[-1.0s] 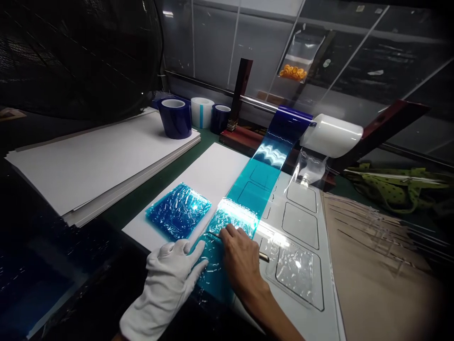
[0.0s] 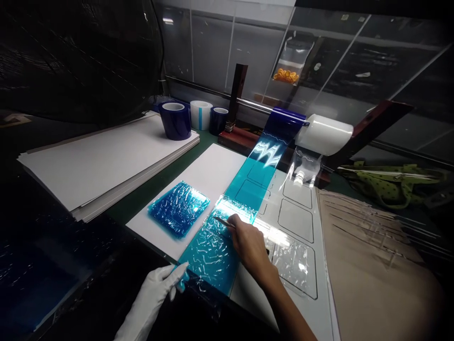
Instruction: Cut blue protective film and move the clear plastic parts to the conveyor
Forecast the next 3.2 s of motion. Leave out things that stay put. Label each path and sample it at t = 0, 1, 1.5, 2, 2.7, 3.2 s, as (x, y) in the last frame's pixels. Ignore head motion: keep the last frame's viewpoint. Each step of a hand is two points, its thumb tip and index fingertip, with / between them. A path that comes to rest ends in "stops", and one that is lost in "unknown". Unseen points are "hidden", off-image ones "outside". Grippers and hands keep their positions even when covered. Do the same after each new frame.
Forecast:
metal cutting blade tool: (240, 234) (240, 239) (310, 273) (325, 300) (274, 255) (348, 306)
plastic panel covered in blue film: (211, 258) (189, 222) (177, 204) (185, 201) (185, 207) (185, 207)
blue protective film strip: (252, 185) (252, 185) (252, 185) (252, 185) (257, 188) (249, 199)
right hand: (235, 227)/(231, 228) (231, 231)/(228, 230) (310, 274)/(306, 268) (324, 301)/(322, 300) (277, 253)/(274, 259) (354, 313)/(349, 315)

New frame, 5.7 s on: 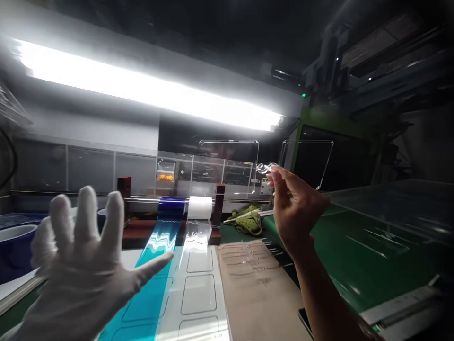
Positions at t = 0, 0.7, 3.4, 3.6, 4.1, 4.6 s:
clear plastic panel: (228, 170) (203, 172) hidden hidden hidden outside
clear plastic panel: (307, 166) (290, 163) (264, 329) (257, 311) (248, 309) (248, 309)
clear plastic sprue: (266, 170) (243, 174) (238, 316) (228, 300) stops
left hand: (172, 247)/(110, 186) (208, 194)/(199, 133) unknown
right hand: (273, 173)/(270, 167) (245, 191)/(251, 172) outside/(257, 296) (253, 337)/(248, 282) outside unknown

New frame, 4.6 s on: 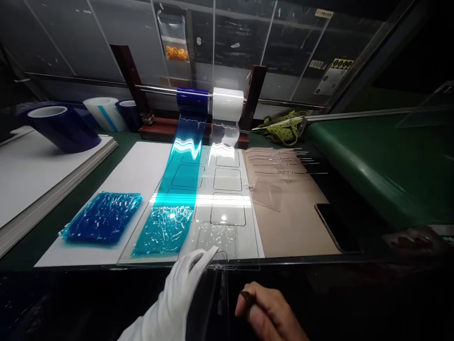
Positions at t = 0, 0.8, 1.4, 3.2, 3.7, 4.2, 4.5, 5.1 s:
metal cutting blade tool: (278, 249) (271, 338) (309, 241) (296, 227) stops
clear plastic panel: (209, 296) (230, 325) (219, 286) (219, 237) stops
clear plastic panel: (267, 194) (267, 194) (267, 194) (267, 194) (272, 196) (242, 257) (238, 293) (255, 282)
clear plastic sprue: (250, 187) (250, 187) (250, 187) (250, 187) (250, 185) (271, 273) (265, 273) (274, 264)
left hand: (210, 288)/(216, 252) (232, 309)/(246, 269) (249, 308)/(238, 249) unknown

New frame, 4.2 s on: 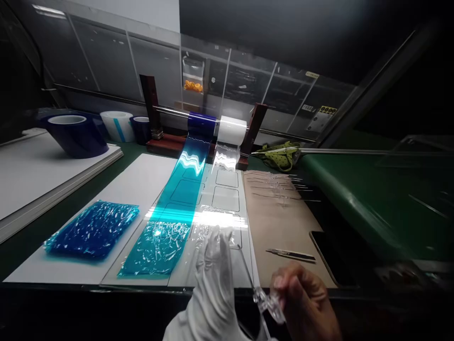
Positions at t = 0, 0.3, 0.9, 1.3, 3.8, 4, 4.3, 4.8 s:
metal cutting blade tool: (292, 255) (292, 255) (292, 255) (292, 255) outside outside outside (287, 258)
clear plastic panel: (238, 284) (231, 329) (250, 316) (256, 322) hidden hidden outside outside
clear plastic sprue: (268, 303) (261, 304) (270, 294) (279, 296) hidden hidden hidden hidden
left hand: (255, 306)/(234, 245) outside/(229, 261) (248, 313)/(248, 252) (260, 334)/(258, 253) unknown
right hand: (291, 272)/(276, 282) (296, 307)/(275, 288) (282, 285)/(273, 304) (290, 278)/(282, 300) outside outside outside (284, 263)/(281, 261)

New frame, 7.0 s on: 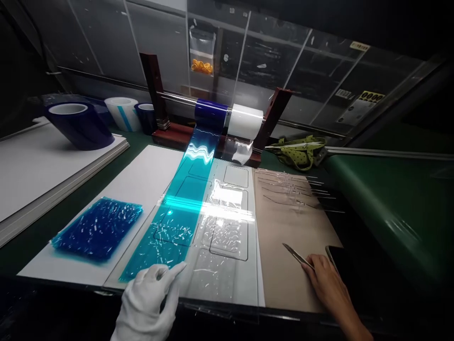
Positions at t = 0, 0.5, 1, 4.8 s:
metal cutting blade tool: (302, 259) (221, 252) (246, 253) (282, 245)
left hand: (175, 277)/(181, 265) (189, 263)/(187, 244) (179, 303)/(191, 254) (206, 223)/(204, 215)
right hand: (305, 263)/(308, 266) (232, 250)/(215, 249) (251, 252)/(236, 255) (272, 236)/(269, 241)

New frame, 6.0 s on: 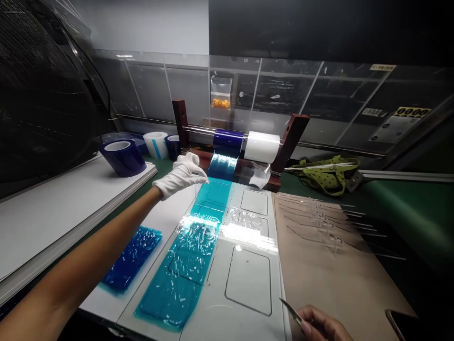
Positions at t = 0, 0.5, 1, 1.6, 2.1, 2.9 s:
metal cutting blade tool: hidden hidden (244, 279) (211, 246) (224, 285) (197, 304)
clear plastic panel: (169, 294) (169, 294) (169, 294) (169, 294) (177, 295) (157, 297)
blue protective film strip: (206, 213) (206, 214) (196, 214) stops
left hand: (210, 180)/(206, 181) (208, 178)/(206, 175) (176, 219)/(172, 222) (165, 268)/(168, 258) (187, 326)/(176, 256) (145, 301)/(134, 264)

